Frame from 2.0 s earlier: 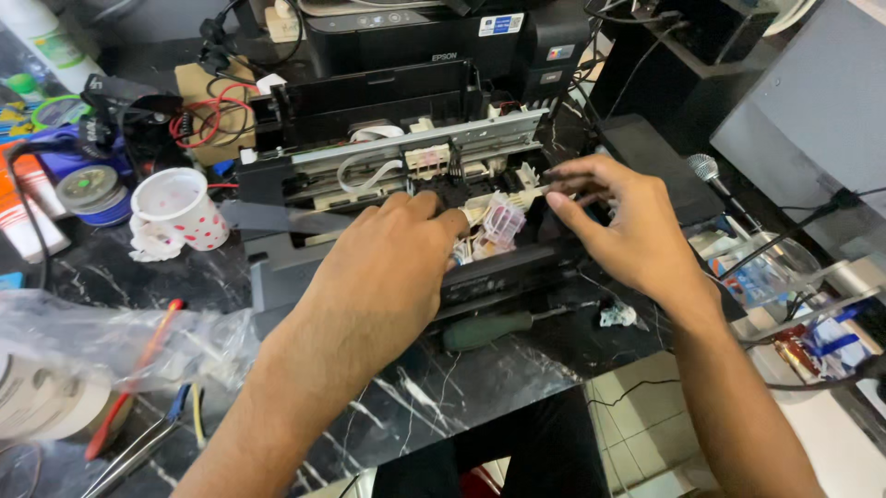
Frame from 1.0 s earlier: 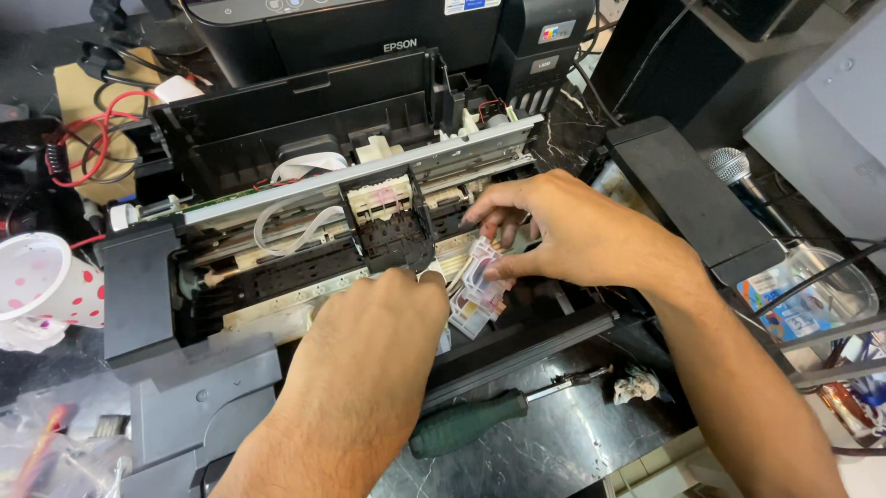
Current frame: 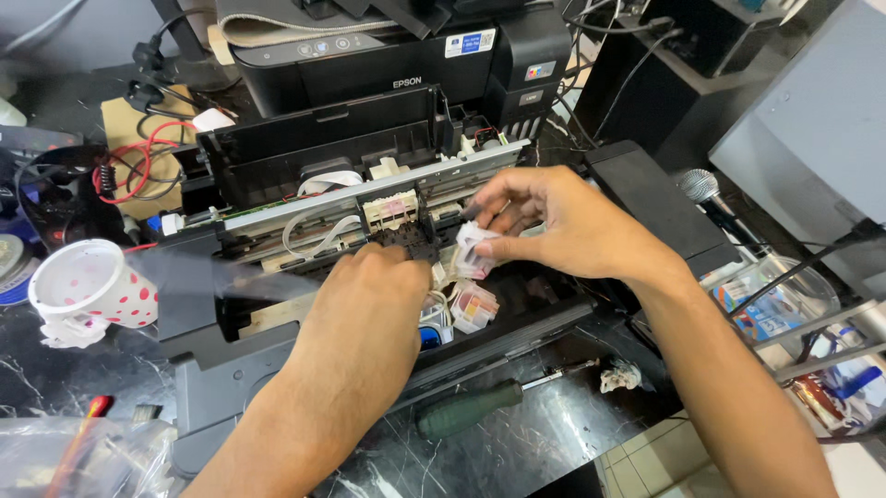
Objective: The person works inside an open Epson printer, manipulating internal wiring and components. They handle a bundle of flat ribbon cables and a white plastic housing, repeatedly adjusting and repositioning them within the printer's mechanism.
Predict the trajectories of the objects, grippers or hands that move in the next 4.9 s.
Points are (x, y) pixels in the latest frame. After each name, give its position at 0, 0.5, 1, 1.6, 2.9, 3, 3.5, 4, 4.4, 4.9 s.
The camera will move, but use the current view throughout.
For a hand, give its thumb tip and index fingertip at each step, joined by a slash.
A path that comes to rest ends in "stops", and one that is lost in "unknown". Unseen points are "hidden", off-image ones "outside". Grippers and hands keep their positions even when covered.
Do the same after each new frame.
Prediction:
white ink dampers with coloured ink: (473, 257) (469, 291) (439, 315) (398, 330) (484, 315) (511, 308) (528, 290) (537, 330) (553, 308) (559, 292)
white ink damper with black ink: hidden hidden hidden hidden hidden hidden (465, 240) (436, 217) (409, 195) (442, 228)
bundle of cream ink tubes: (440, 288) (439, 297) (412, 309) (380, 300) (431, 217) (431, 216) (405, 276) (434, 288) (438, 285) (456, 278)
left hand: (382, 319)/(409, 310) (387, 309)/(431, 297) (376, 306)/(387, 312) (380, 315)/(406, 305) (424, 204)/(443, 202) (418, 219)/(436, 221) (430, 324)/(476, 198) (412, 243)/(421, 199) (394, 210)/(397, 185) (448, 262)/(431, 211)
right hand: (478, 256)/(476, 217) (481, 297)/(463, 268) (441, 347)/(420, 319) (413, 336)/(403, 322) (532, 145)/(422, 242) (491, 236)/(425, 258) (508, 172)/(445, 275) (501, 204)/(438, 291) (493, 251)/(465, 263) (489, 209)/(473, 252)

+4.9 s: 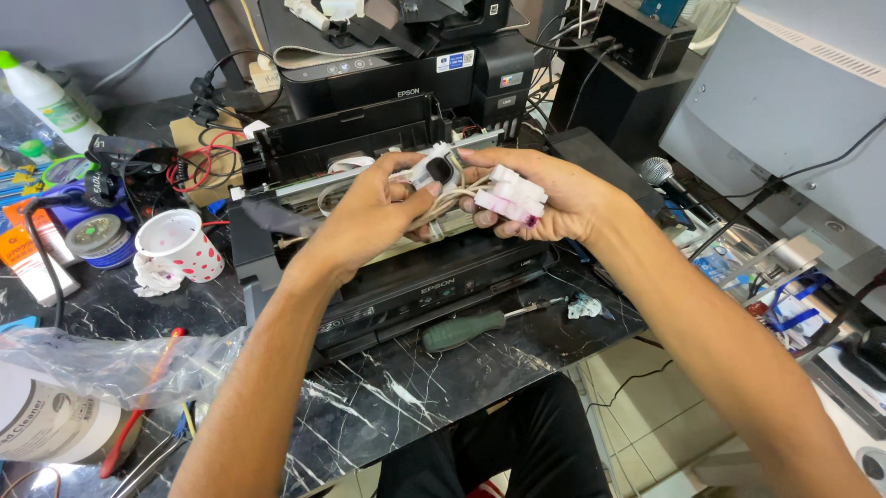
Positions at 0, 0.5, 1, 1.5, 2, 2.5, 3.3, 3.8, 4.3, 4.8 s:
white ink dampers with coloured ink: (511, 198) (516, 210) (455, 228) (458, 212) (478, 211) (472, 211) (449, 225) (467, 206) (476, 189) (509, 196)
white ink damper with black ink: (435, 172) (420, 241) hidden hidden hidden hidden hidden hidden hidden (482, 190)
bundle of cream ink tubes: (446, 205) (463, 201) (451, 171) (455, 157) (439, 157) (440, 147) (428, 159) (433, 162) (444, 223) (490, 242)
left hand: (439, 190)/(428, 165) (447, 207)/(462, 155) (448, 139)/(462, 120) (450, 124)/(463, 104) (422, 159)/(452, 119) (417, 140)/(438, 118) (423, 158)/(440, 146) (398, 174)/(387, 89) (393, 129)/(417, 148) (485, 231)/(484, 142)
right hand: (463, 149)/(456, 185) (487, 146)/(471, 194) (495, 142)/(466, 162) (433, 196)/(434, 186) (452, 193)/(458, 185) (495, 245)/(440, 185) (422, 212)/(431, 185) (455, 167)/(467, 187) (469, 182)/(474, 170) (494, 229)/(498, 200)

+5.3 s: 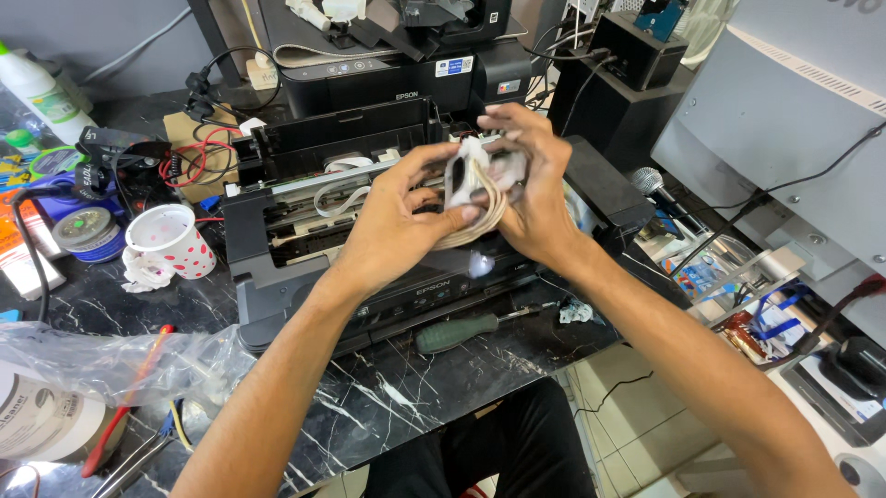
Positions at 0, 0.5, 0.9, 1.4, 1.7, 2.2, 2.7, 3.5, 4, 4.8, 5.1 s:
white ink dampers with coloured ink: (505, 172) (484, 208) (481, 215) (459, 199) (455, 182) (451, 159) (458, 172) (460, 181) (471, 169) stops
white ink damper with black ink: (465, 173) (446, 167) (430, 177) (392, 175) (391, 158) (388, 175) (390, 172) (388, 181) (387, 189) (389, 194) (390, 196)
bundle of cream ink tubes: (478, 221) (465, 219) (448, 236) (419, 227) (408, 206) (409, 199) (407, 206) (412, 229) (412, 228) (415, 233) (414, 236)
left hand: (478, 215)/(465, 145) (465, 194)/(442, 150) (441, 213)/(427, 152) (404, 206)/(393, 145) (401, 178)/(404, 138) (397, 191)/(396, 165) (396, 174)/(392, 156) (394, 201)/(387, 159) (393, 209)/(389, 167) (394, 215)/(389, 170) (395, 213)/(389, 187)
right hand: (468, 190)/(510, 139) (455, 177)/(457, 137) (433, 205)/(440, 154) (429, 198)/(428, 163) (417, 172)/(414, 144) (413, 158)/(408, 154) (464, 180)/(416, 165) (432, 193)/(423, 170) (446, 182)/(445, 149) (441, 184)/(447, 159) (440, 190)/(446, 163)

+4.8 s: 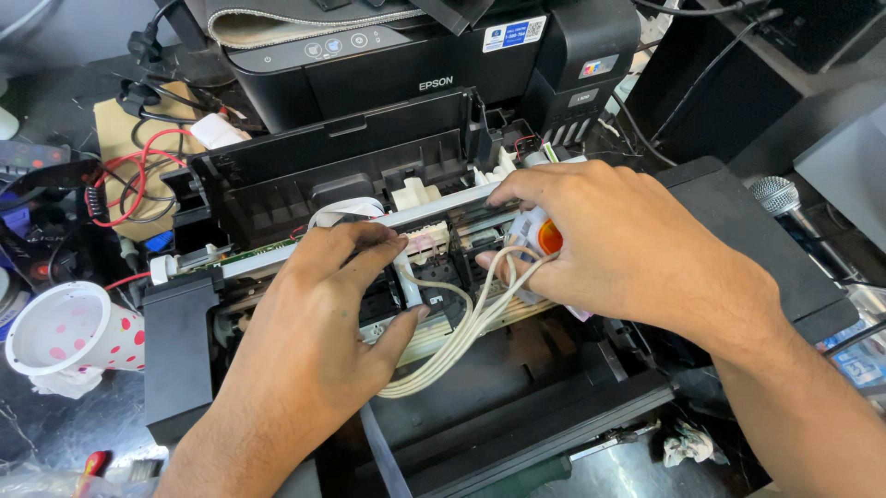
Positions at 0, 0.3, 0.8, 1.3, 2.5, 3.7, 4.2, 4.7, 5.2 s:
white ink dampers with coloured ink: (540, 238) (536, 242) (532, 247) (530, 248) (513, 217) (502, 248) (511, 273) (533, 267) (564, 277)
bundle of cream ink tubes: (450, 349) (448, 351) (445, 356) (444, 360) (470, 325) (449, 335) (437, 348) (451, 347) (448, 349)
left hand: (416, 315)/(407, 237) (417, 313)/(407, 265) (418, 316)/(407, 263) (419, 317)/(407, 264) (447, 343)/(447, 250) (427, 292)/(447, 230) (420, 277)/(429, 264) (434, 274)/(470, 257) (493, 269)/(517, 262)
right hand: (494, 265)/(501, 207) (492, 272)/(498, 212) (490, 277)/(493, 215) (489, 279)/(492, 216) (480, 268)/(453, 189) (470, 296)/(423, 206) (486, 327)/(407, 226) (545, 326)/(455, 218) (549, 333)/(496, 217)

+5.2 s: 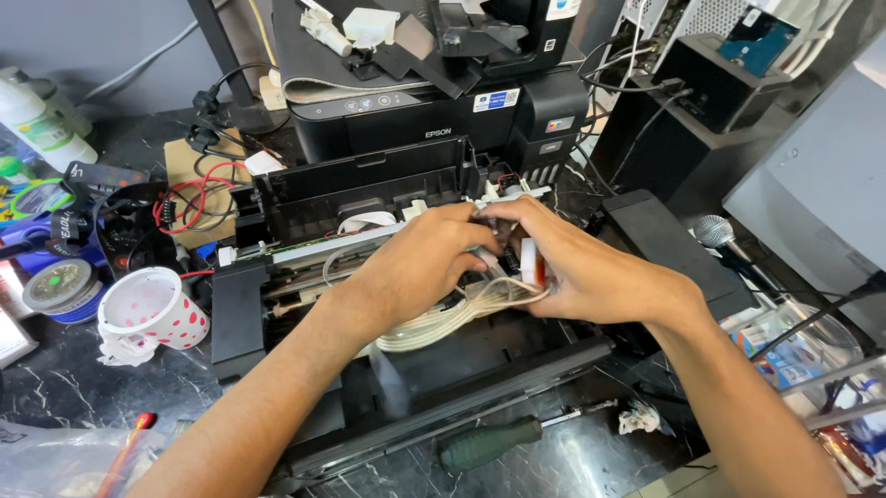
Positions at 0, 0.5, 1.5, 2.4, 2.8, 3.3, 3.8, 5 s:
white ink dampers with coloured ink: (529, 263) (511, 273) (451, 230) (443, 227) (460, 257) (442, 236) (445, 236) (458, 238)
bundle of cream ink tubes: (443, 321) (434, 331) (437, 331) (428, 334) (438, 320) (429, 329) (428, 322) (435, 325)
left hand: (478, 262)/(496, 257) (520, 251)/(483, 231) (458, 254)/(463, 204) (454, 233)/(455, 206) (457, 284)/(472, 217) (445, 270)/(465, 198) (455, 269)/(458, 202) (438, 293)/(457, 266)
right hand: (519, 307)/(479, 219) (493, 315)/(468, 185) (479, 281)/(467, 195) (467, 269)/(453, 225) (484, 247)/(467, 241) (475, 290)/(482, 274) (472, 339)/(469, 273) (468, 235)/(479, 221)

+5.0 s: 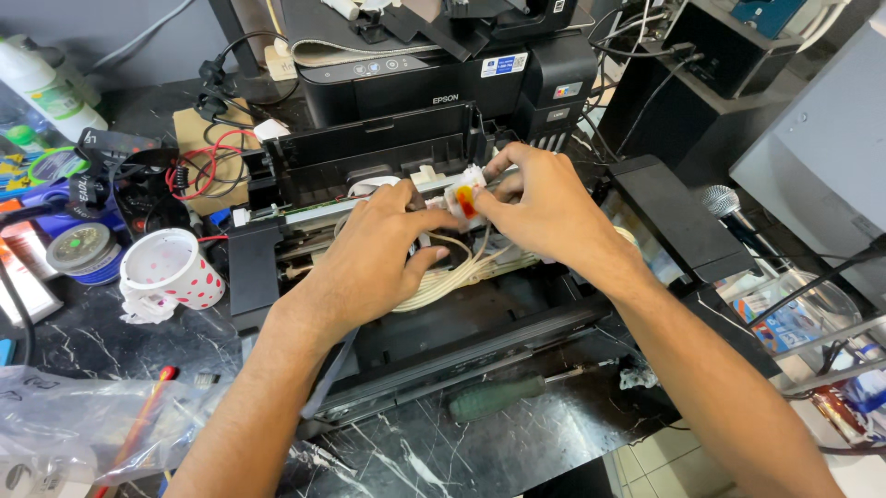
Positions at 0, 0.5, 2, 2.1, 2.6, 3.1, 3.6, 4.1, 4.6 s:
white ink dampers with coloured ink: (465, 198) (456, 199) (430, 222) (430, 222) (431, 229) (430, 233) (431, 234) (434, 238) (437, 229)
bundle of cream ink tubes: (443, 282) (440, 298) (427, 310) (427, 310) (427, 311) (433, 300) (435, 301) (436, 301) (445, 304)
left hand: (446, 251)/(464, 226) (433, 260)/(436, 239) (413, 255)/(422, 255) (412, 254)/(423, 255) (416, 254)/(425, 252) (413, 255)/(420, 257) (415, 256)/(417, 257) (430, 242)/(443, 229) (499, 265)/(465, 181)
right hand: (475, 194)/(486, 182) (467, 201)/(476, 189) (422, 223)/(436, 206) (423, 221)/(432, 207) (426, 223)/(431, 212) (442, 214)/(436, 214) (434, 227)/(435, 216) (459, 174)/(454, 153) (519, 117)/(473, 85)

